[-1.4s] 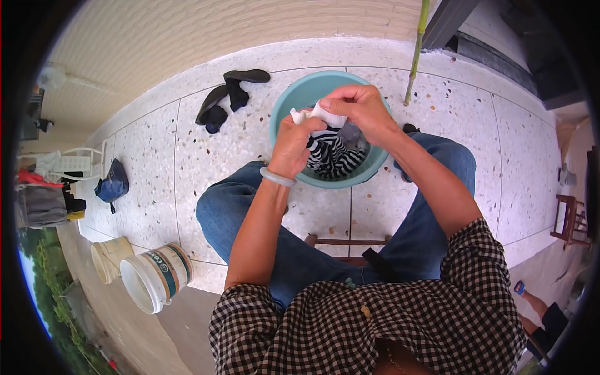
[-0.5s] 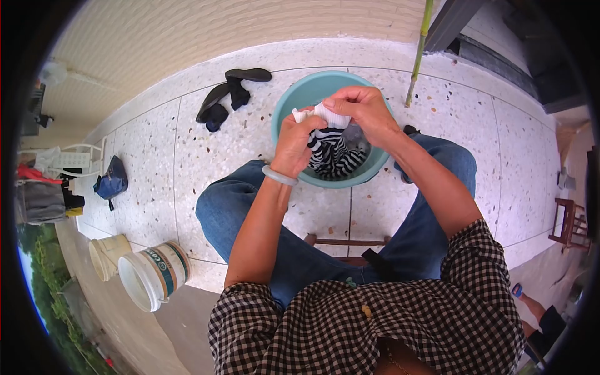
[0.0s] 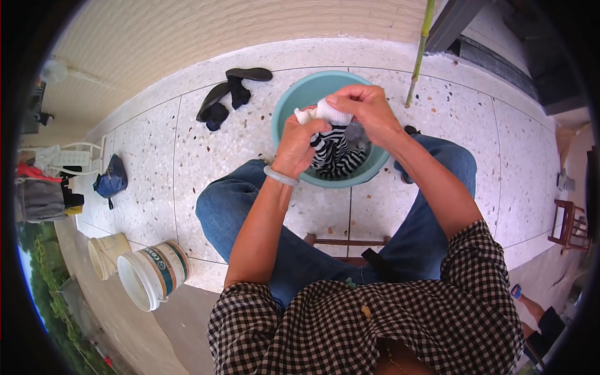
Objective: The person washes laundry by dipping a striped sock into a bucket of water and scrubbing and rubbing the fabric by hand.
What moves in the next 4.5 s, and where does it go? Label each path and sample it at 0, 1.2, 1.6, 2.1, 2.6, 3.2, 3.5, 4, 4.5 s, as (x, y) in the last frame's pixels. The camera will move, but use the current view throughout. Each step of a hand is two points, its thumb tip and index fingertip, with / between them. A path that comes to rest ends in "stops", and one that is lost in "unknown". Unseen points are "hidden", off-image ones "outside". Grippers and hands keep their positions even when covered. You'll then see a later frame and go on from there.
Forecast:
left hand: (328, 121)/(327, 108) (320, 109)/(321, 104) (326, 116)/(326, 111) (324, 119)/(324, 112) (314, 110)/(318, 106) (327, 124)/(327, 110) stops
right hand: (331, 100)/(330, 102) (329, 104)/(330, 113) (328, 106)/(332, 114) (328, 104)/(327, 111) (325, 102)/(327, 112) (319, 105)/(326, 115) (320, 103)/(324, 112) (318, 102)/(322, 111) (322, 97)/(325, 108)

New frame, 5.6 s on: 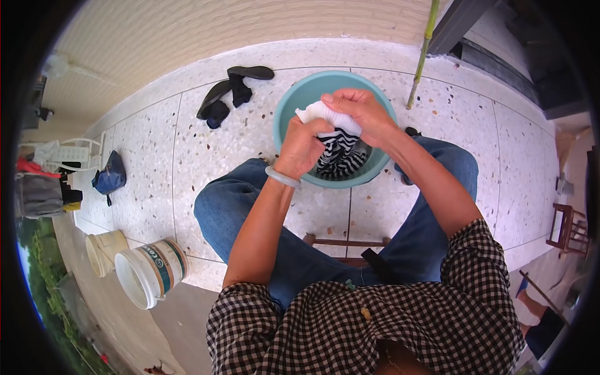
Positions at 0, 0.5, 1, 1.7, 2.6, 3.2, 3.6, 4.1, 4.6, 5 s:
left hand: (330, 125)/(332, 106) (332, 121)/(332, 105) (325, 115)/(329, 107) (324, 122)/(329, 110) (325, 121)/(330, 113) (334, 124)/(335, 115) (332, 120)/(335, 111) (333, 118)/(334, 111) (332, 119)/(335, 111) (314, 102)/(323, 98)

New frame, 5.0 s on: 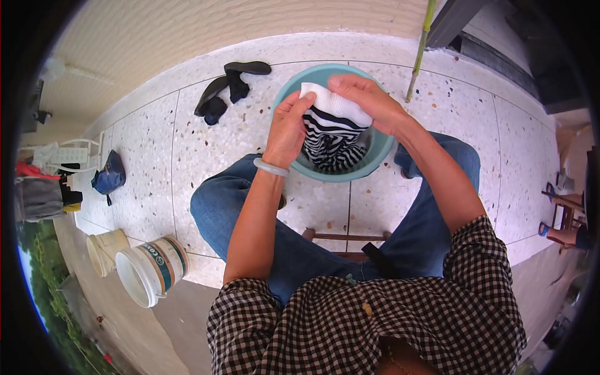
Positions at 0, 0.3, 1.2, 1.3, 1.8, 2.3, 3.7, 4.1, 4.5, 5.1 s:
left hand: (310, 95)/(320, 91) (312, 96)/(320, 89) (315, 108)/(319, 100) (317, 110)/(323, 102) (320, 113)/(326, 101) (311, 106)/(322, 96) (326, 120)/(331, 109) (334, 119)/(339, 111) (330, 123)/(335, 114) (332, 124)/(337, 113)
right hand: (331, 85)/(331, 94) (331, 90)/(330, 96) (325, 97)/(322, 101) (325, 97)/(322, 102) (327, 98)/(326, 102) (326, 96)/(327, 104) (326, 99)/(324, 100) (327, 98)/(327, 100) (323, 101)/(323, 102) (323, 100)/(320, 102)

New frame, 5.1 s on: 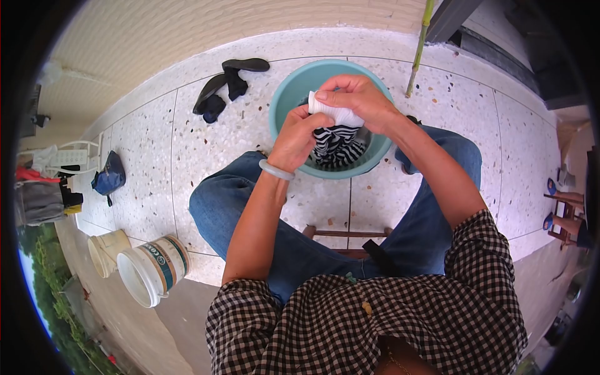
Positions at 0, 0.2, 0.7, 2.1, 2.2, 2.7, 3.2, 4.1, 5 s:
black-and-white striped garment with white cuff: (336, 133) (336, 131) (335, 125) (338, 155) (338, 155) (326, 134) (331, 140) (324, 124) (326, 114)
left hand: (330, 120)/(336, 109) (330, 122)/(336, 111) (321, 115)/(321, 100) (315, 109)/(319, 108) (313, 109)/(317, 108) (313, 110)/(311, 110) (309, 105)/(310, 103) (289, 69)/(311, 75) (297, 76)/(310, 74)
right hand: (321, 97)/(319, 98) (321, 93)/(319, 94) (328, 85)/(328, 89) (324, 132)/(322, 131) (325, 135)/(323, 132) (298, 99)/(300, 104) (325, 90)/(329, 93) (316, 75)/(313, 83) (338, 71)/(332, 79)

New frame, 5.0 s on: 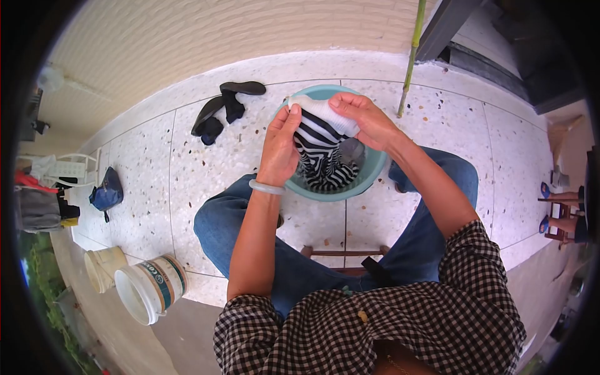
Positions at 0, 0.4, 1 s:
left hand: (295, 106)/(307, 103) (295, 108)/(303, 107) (316, 126)/(322, 122)
right hand: (333, 100)/(327, 108) (318, 120)/(316, 125) (320, 106)/(322, 116)

